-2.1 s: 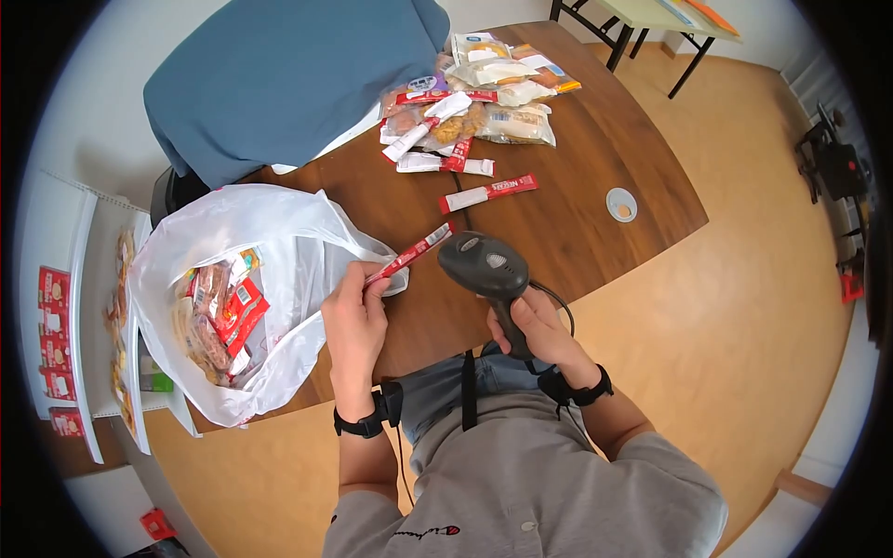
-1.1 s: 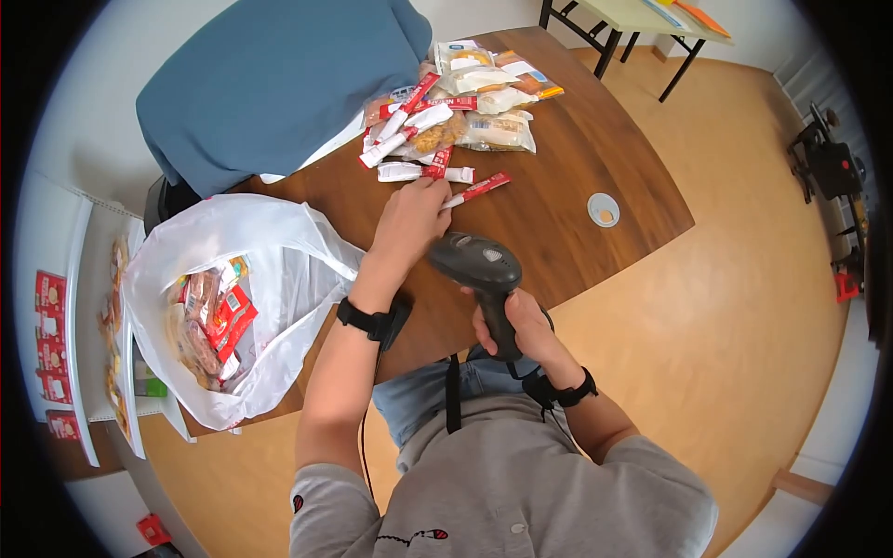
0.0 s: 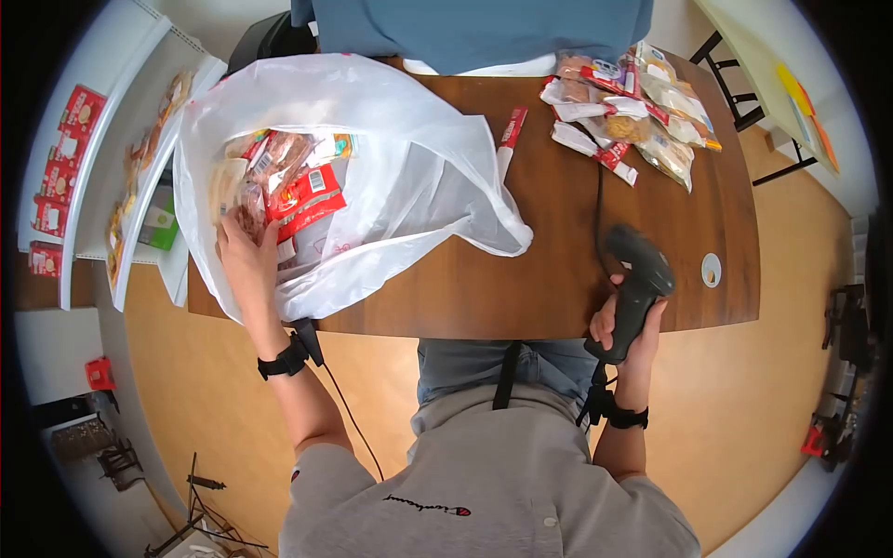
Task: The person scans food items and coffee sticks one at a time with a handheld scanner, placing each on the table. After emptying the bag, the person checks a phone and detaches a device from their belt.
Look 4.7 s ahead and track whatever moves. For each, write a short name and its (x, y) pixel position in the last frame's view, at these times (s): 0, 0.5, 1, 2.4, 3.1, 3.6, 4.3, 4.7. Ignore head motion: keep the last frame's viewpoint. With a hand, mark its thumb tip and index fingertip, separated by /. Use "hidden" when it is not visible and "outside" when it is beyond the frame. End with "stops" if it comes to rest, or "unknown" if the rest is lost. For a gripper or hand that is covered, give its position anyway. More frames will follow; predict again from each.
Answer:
black handheld barcode scanner: (639, 276) (646, 277) (645, 279) (638, 276) (646, 274) (634, 280) (620, 274) (628, 267)
brown snack in clear and purple wrapper: (247, 218) (247, 211) (565, 211) (606, 66) stops
red and white coffee stick: hidden hidden hidden (301, 257) (266, 249) (540, 214) (558, 214) (660, 86)
left hand: (266, 225)/(236, 209) (243, 205)/(249, 187) (559, 227)/(542, 195) (411, 196)/(406, 191) (251, 264)/(247, 249) (514, 230)/(513, 202) (528, 230)/(524, 209) (609, 81)/(603, 68)
right hand: (672, 299)/(616, 275) (677, 302)/(622, 271) (673, 304)/(619, 273) (667, 296)/(613, 272) (672, 293)/(623, 269) (656, 312)/(612, 286) (647, 297)/(599, 283) (656, 290)/(604, 274)

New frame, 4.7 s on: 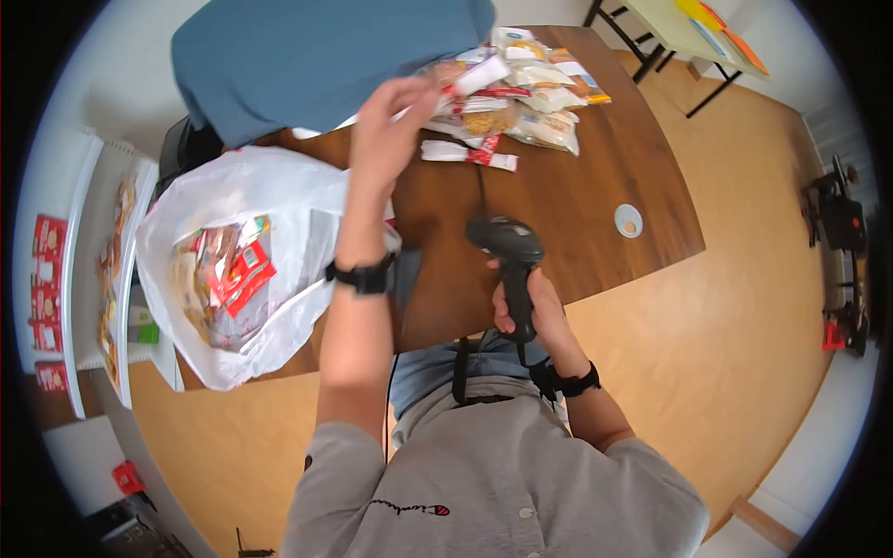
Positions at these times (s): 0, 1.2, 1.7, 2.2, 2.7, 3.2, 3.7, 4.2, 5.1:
black handheld barcode scanner: (511, 252) (516, 253) (506, 276) (480, 277) (522, 258) (523, 253) (527, 255) (531, 256) (485, 268)
red and white coffee stick: (458, 88) (442, 104) stops
brown snack in clear wrapper: (218, 251) (206, 272) (419, 216) (437, 228) (467, 66) (488, 80) stops
yellow snack pouch with white label: (254, 229) (254, 229) (254, 229) (254, 229) (254, 229) (254, 229) (247, 230) (241, 267) (406, 232)
left hand: (431, 98)/(427, 86) (217, 280)/(190, 276) (425, 248)/(390, 217) (437, 259)/(412, 230) (460, 90)/(406, 66) (247, 244)/(234, 239) (248, 248)/(228, 221) (243, 285)/(220, 262) (412, 263)/(357, 220)
right hand: (542, 265)/(494, 265) (547, 266)/(498, 263) (533, 301)/(491, 290) (502, 305)/(472, 300) (548, 276)/(501, 268) (555, 267)/(502, 263) (556, 269)/(506, 262) (558, 271)/(510, 263) (506, 299)/(475, 285)

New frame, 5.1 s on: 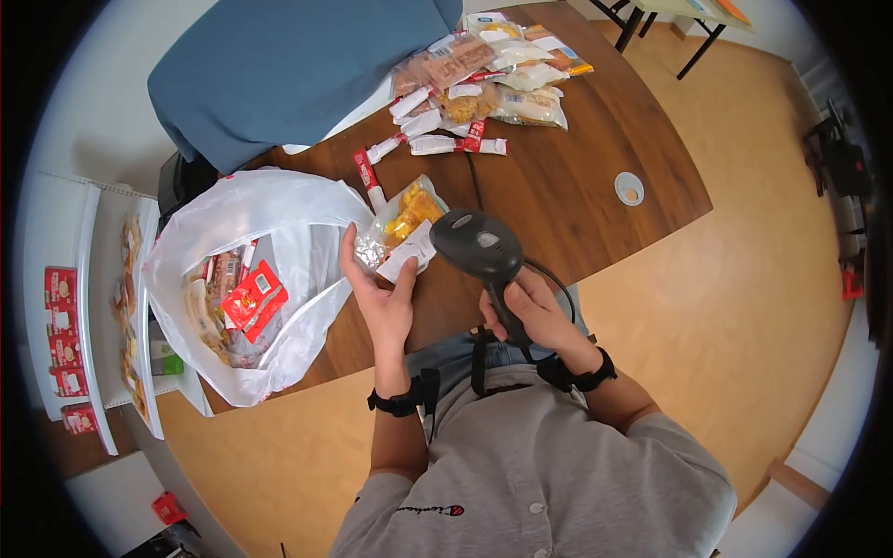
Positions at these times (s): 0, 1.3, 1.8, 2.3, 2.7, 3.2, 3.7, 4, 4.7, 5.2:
black handheld barcode scanner: (483, 255) (522, 224) (533, 218) (515, 228) (479, 257) (524, 232) (539, 224) stops
yellow snack pouch with white label: (402, 230) (454, 46) stops
red snack packet: (255, 300) (255, 300) (251, 302) (288, 284) (401, 240) (426, 218) (497, 78) (503, 174) stops
left hand: (412, 260)/(352, 226) (319, 279)/(315, 274) (256, 304)/(224, 312) (282, 290)/(274, 278) (390, 253)/(385, 242) (407, 233)/(399, 216) (432, 90)/(391, 75) (359, 260)/(341, 247) (220, 255)/(190, 253) (225, 248)/(209, 234)
right hand: (507, 285)/(476, 274) (556, 233)/(499, 228) (568, 231)/(511, 218) (558, 239)/(490, 243) (519, 283)/(467, 282) (563, 247)/(503, 249) (573, 236)/(516, 237) stops

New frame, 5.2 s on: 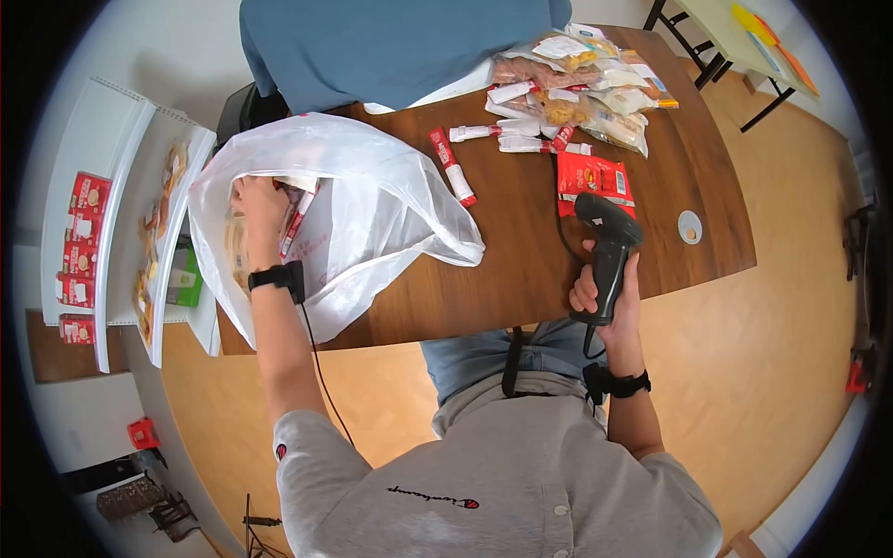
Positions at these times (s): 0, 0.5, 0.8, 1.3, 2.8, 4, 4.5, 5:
black handheld barcode scanner: (610, 234) (611, 236) (608, 235) (610, 236) (598, 244) (602, 246) (593, 255) (597, 244)
pale cake in translucent wrapper: (294, 183) (295, 199) (328, 250) (349, 235) (595, 159) stops
red and white coffee stick: (296, 222) (296, 222) (296, 222) (296, 222) (296, 222) (306, 240) (492, 191) (532, 183)
left hand: (281, 190)/(268, 172) (279, 205)/(285, 187) (291, 269)/(282, 252) (322, 253)/(316, 243) (481, 196)/(476, 181) (300, 265)/(290, 261) (466, 210)/(465, 201) (513, 200)/(511, 190)
right hand: (641, 253)/(588, 242) (642, 254)/(590, 242) (640, 252)/(586, 241) (640, 255)/(585, 243) (630, 266)/(573, 257) (635, 266)/(577, 254) (620, 286)/(578, 266) (624, 274)/(574, 260)

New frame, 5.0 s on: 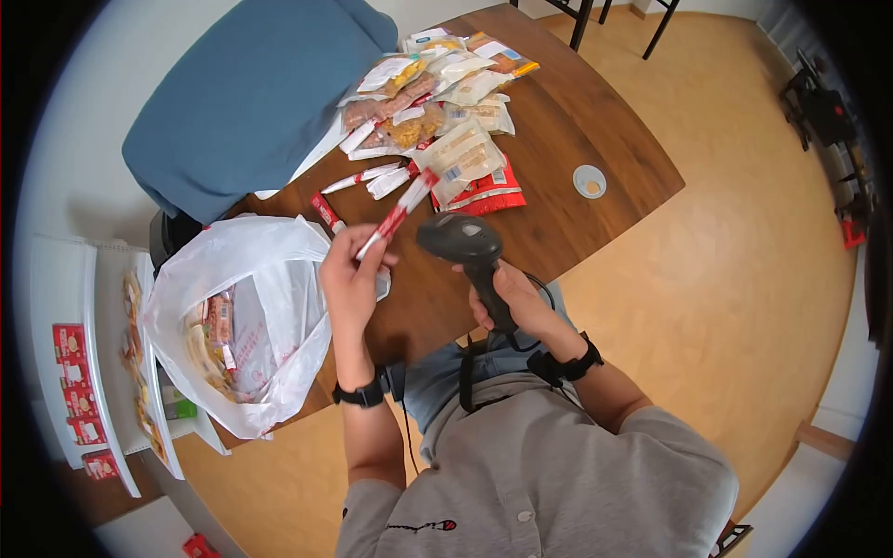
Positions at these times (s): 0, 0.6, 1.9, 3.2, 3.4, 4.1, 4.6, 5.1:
red and white coffee stick: hidden (216, 341) (274, 283) (417, 158) (448, 148) stops
red and white coffee stick: hidden hidden hidden hidden hidden (207, 316) (211, 325) (372, 251)
left hand: (379, 240)/(376, 231) (335, 307)/(329, 297) (277, 319)/(283, 324) (386, 192)/(391, 195) (400, 190)/(394, 185) (211, 325)/(198, 330) (205, 348)/(213, 351) (344, 278)/(351, 272)
right hand: (500, 269)/(457, 271) (512, 248)/(459, 259) (514, 249)/(461, 257) (511, 262)/(459, 266) stops

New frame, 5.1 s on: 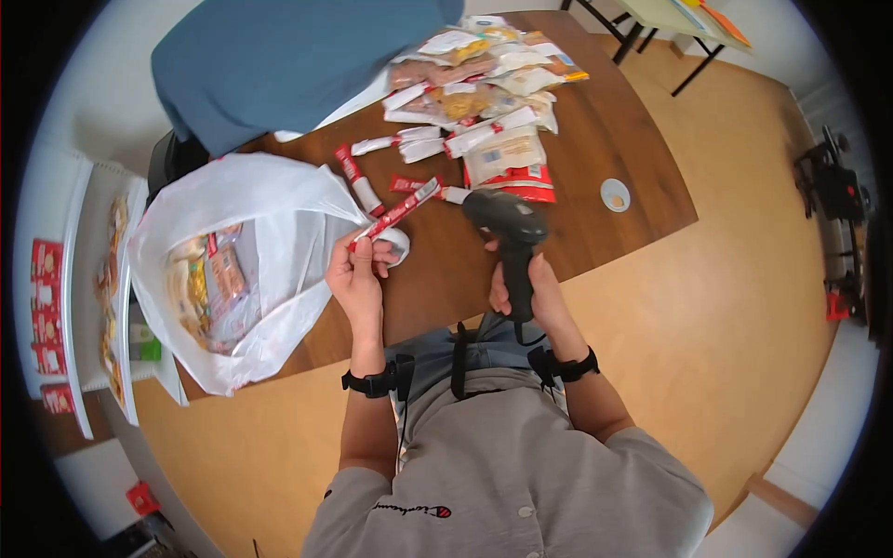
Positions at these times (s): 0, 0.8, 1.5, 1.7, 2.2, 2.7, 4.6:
black handheld barcode scanner: (509, 230) (491, 229) (498, 228) (497, 227) (500, 227) (484, 243) (499, 231)
red and white coffee stick: (396, 213) (407, 215) (456, 136) (456, 136) (456, 136) (456, 136) hidden
brown snack bar in clear barcode wrapper: (229, 273) (229, 273) (229, 273) (225, 272) (228, 264) (407, 212) (504, 113)
left hand: (362, 236)/(369, 231) (372, 233)/(383, 231) (291, 257)/(294, 250) (233, 282)/(208, 284) (245, 286)/(220, 282) (407, 239)/(383, 209) (242, 213)/(233, 208)
right hand: (548, 250)/(493, 244) (525, 251)/(479, 250) (534, 245)/(480, 246) (533, 243)/(479, 243) (538, 242)/(486, 241) (518, 263)/(477, 262) (528, 250)/(481, 253)

